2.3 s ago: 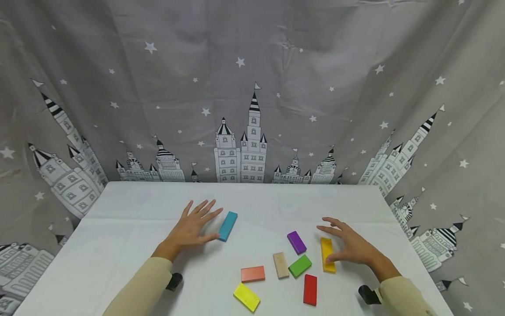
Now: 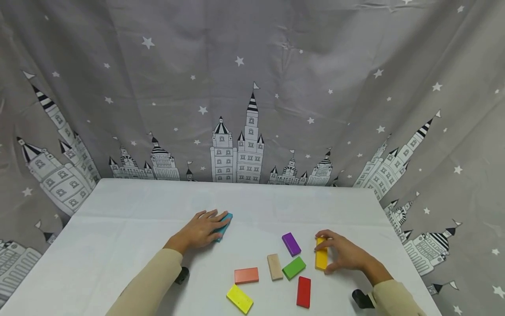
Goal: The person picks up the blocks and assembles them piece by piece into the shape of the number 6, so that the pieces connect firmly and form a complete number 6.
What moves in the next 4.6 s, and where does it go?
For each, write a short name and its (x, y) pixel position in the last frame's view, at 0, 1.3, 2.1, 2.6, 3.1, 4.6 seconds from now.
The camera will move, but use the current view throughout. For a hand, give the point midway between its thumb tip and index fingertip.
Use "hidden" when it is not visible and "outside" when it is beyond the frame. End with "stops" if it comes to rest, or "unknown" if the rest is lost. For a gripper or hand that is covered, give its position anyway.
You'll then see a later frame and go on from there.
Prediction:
long golden-yellow block: (321, 254) (300, 217) (276, 209) (260, 207) (247, 206) (237, 204)
right hand: (307, 260) (286, 220) (262, 212) (247, 211) (233, 209) (223, 207)

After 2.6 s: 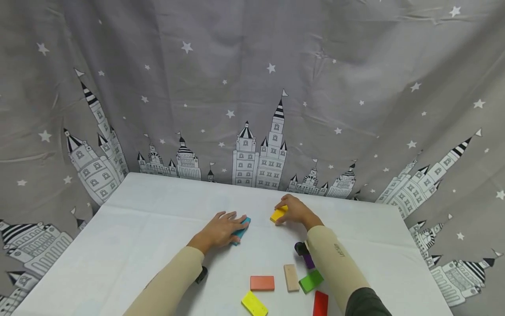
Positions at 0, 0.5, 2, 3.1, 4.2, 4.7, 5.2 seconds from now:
long golden-yellow block: (279, 213) (266, 211) (256, 208) stops
right hand: (266, 216) (251, 213) (242, 210) (242, 211) (271, 227) (289, 247) (291, 251)

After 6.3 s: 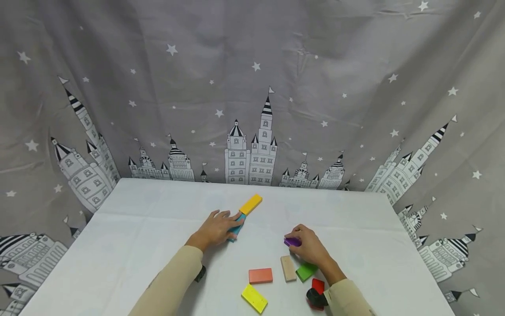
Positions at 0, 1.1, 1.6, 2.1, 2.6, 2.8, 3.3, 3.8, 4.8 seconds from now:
purple block: (294, 241) (292, 243) (284, 242) (274, 241) (262, 243) (258, 244) (247, 247) (243, 248) (238, 248)
right hand: (278, 242) (276, 243) (268, 243) (258, 242) (247, 244) (243, 246) (233, 248) (227, 249) (223, 249)

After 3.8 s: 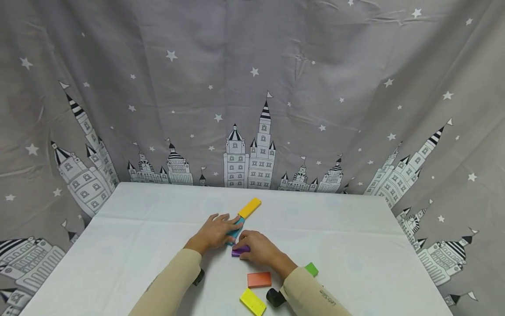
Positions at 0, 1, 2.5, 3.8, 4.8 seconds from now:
orange block: (259, 279) (259, 279) (259, 279) (260, 276) (262, 258)
right hand: (226, 253) (222, 252) (240, 279) (244, 279) (246, 260)

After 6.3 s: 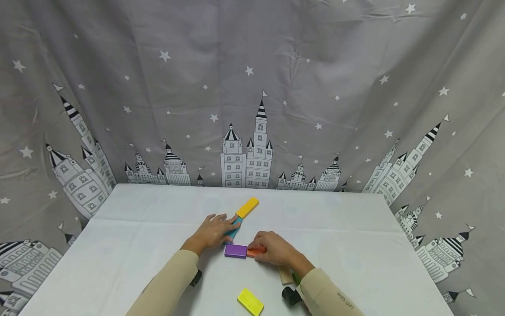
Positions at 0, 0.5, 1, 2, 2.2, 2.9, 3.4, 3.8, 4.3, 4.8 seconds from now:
natural wood block: (285, 274) (285, 274) (285, 274) (285, 273) (285, 272) (282, 271) (276, 268) stops
right hand: (241, 253) (241, 253) (252, 256) (270, 277) (270, 277) (267, 277) (262, 273) (261, 273) (260, 272) (272, 269)

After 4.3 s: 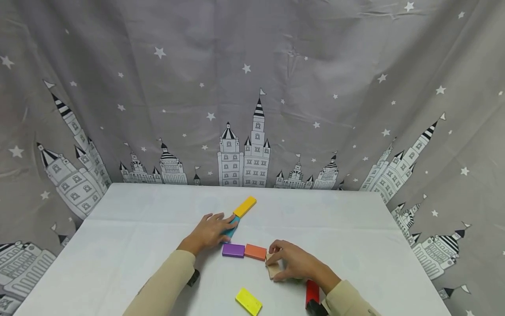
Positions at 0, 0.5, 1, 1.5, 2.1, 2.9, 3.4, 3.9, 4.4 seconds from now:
green block: (297, 275) (297, 275) (302, 272) (302, 272) (301, 273) (295, 279) (297, 279) (291, 275) (274, 277)
right hand: (259, 272) (270, 269) (283, 276) (286, 277) (288, 275) (282, 281) (281, 282) (275, 278) (258, 279)

